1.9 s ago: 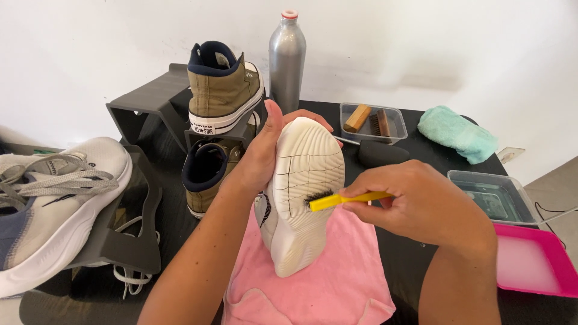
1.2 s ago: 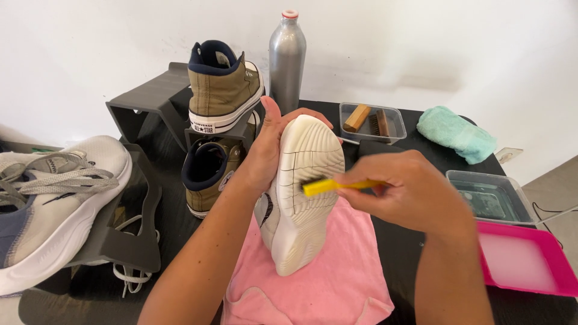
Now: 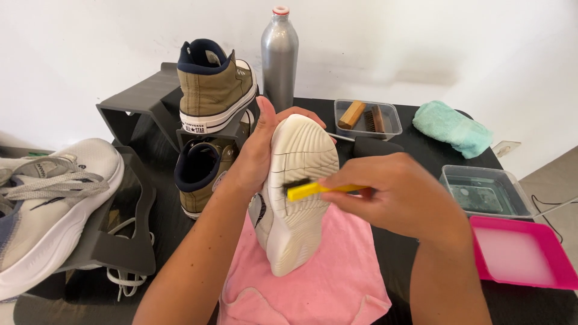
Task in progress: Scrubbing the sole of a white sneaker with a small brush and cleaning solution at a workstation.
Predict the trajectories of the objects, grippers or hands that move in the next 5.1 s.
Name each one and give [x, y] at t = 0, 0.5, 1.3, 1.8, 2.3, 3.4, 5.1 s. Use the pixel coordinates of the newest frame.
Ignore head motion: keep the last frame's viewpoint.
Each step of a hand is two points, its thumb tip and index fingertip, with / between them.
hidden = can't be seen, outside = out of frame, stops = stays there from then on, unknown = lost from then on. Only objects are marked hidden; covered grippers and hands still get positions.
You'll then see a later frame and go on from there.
white sneaker with grooved sole: [296, 193] [291, 191] [290, 191] [285, 183] [273, 173] [280, 168] [277, 175]
small yellow brush with black bristles: [332, 188] [327, 193] [330, 171] [323, 174] [311, 197] [314, 195] [535, 200]
left hand: [261, 98]/[324, 129] [255, 95]/[317, 126] [250, 94]/[315, 124] [248, 108]/[316, 131] [210, 84]/[297, 117] [256, 94]/[291, 116] [257, 123]/[257, 134]
right hand: [325, 200]/[322, 189] [318, 199]/[316, 199] [320, 179]/[319, 170] [315, 183]/[321, 175] [310, 207]/[293, 204] [311, 205]/[312, 206] [534, 205]/[531, 197]

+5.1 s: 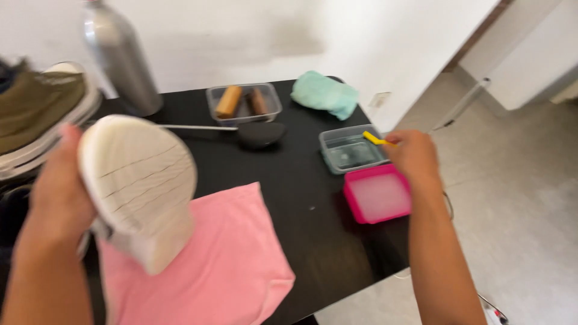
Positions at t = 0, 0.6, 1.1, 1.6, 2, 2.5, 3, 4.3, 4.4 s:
white sneaker with grooved sole: [143, 191] hidden hidden [143, 200] [145, 197] [135, 190] [119, 189] [99, 193] [97, 192]
small yellow brush with black bristles: [387, 143] [352, 148] [350, 157] [375, 146] [379, 150] [366, 137] [156, 157] [140, 179] [158, 194]
right hand: [386, 147]/[384, 141] [355, 152]/[350, 150] [353, 159]/[350, 159] [375, 147]/[372, 146] [380, 152]/[375, 151] [369, 141]/[365, 141] [162, 164]/[147, 152] [143, 181]/[131, 178] [164, 199]/[166, 203]

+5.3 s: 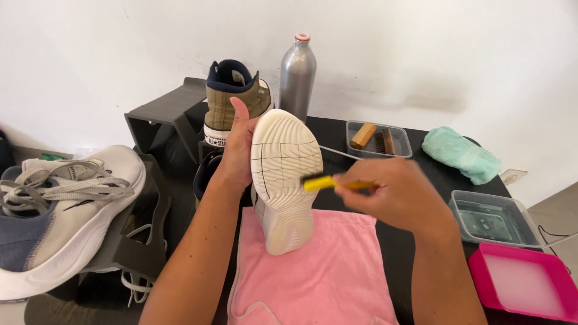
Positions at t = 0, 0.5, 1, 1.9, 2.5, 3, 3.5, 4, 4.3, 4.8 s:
white sneaker with grooved sole: [285, 180] [286, 182] [292, 187] [303, 192] [304, 193] [309, 199] [307, 202] [306, 202] [312, 204] [315, 208]
small yellow brush with black bristles: [345, 183] [348, 190] [358, 180] [368, 184] [359, 181] [351, 185] [349, 187] [329, 207] [344, 200] [339, 207]
left hand: [234, 105]/[281, 130] [236, 102]/[281, 136] [246, 110]/[290, 147] [273, 114]/[323, 154] [286, 117]/[307, 163] [302, 136]/[338, 148] [302, 140]/[340, 153] [302, 139]/[339, 151] [309, 138]/[352, 158] [314, 154]/[356, 163]
right hand: [344, 193]/[341, 191] [347, 199]/[341, 197] [354, 187]/[349, 182] [366, 185]/[365, 182] [354, 186]/[350, 176] [347, 190]/[353, 192] [348, 191]/[354, 197] [332, 216]/[331, 219] [345, 201]/[332, 204] [332, 217]/[329, 208]

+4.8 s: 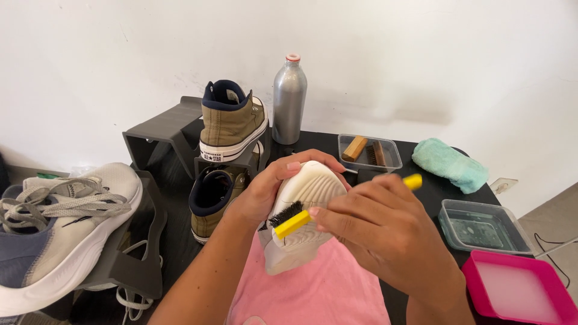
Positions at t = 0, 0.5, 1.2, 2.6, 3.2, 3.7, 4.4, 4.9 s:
white sneaker with grooved sole: [303, 215] [302, 211] [299, 208] [295, 204] [294, 200] stops
small yellow brush with black bristles: [325, 213] [337, 206] [341, 188] [343, 172] [322, 205] [321, 226] [321, 209] [329, 195]
left hand: [302, 164]/[341, 172] [301, 147]/[337, 162] [297, 145]/[332, 156] [282, 135]/[325, 153] [287, 138]/[320, 145] [273, 134]/[299, 144] [273, 137]/[308, 146] [276, 139]/[308, 145]
right hand: [319, 223]/[316, 214] [326, 212]/[326, 207] [337, 190]/[335, 185] [333, 176]/[331, 165] [315, 209]/[311, 206] [311, 238]/[304, 232] [315, 217]/[311, 214] [320, 200]/[319, 192]

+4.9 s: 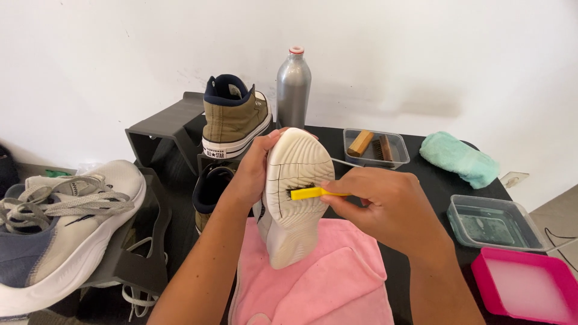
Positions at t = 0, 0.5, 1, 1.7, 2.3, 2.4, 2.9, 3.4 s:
small yellow brush with black bristles: [334, 191] [345, 202] [334, 187] [350, 168] [331, 193] [334, 178] [336, 181] [332, 192]
left hand: [279, 134]/[312, 140] [278, 133]/[314, 141] [280, 134]/[310, 141] [294, 136]/[325, 156] [283, 135]/[313, 146] [284, 134]/[318, 147] [278, 128]/[327, 143] [243, 167]/[279, 178]
right hand: [324, 197]/[324, 188] [334, 210]/[330, 203] [322, 194]/[324, 182] [342, 170]/[343, 160] [336, 202]/[328, 192] [342, 188]/[336, 175] [344, 190]/[336, 178] [332, 201]/[321, 187]

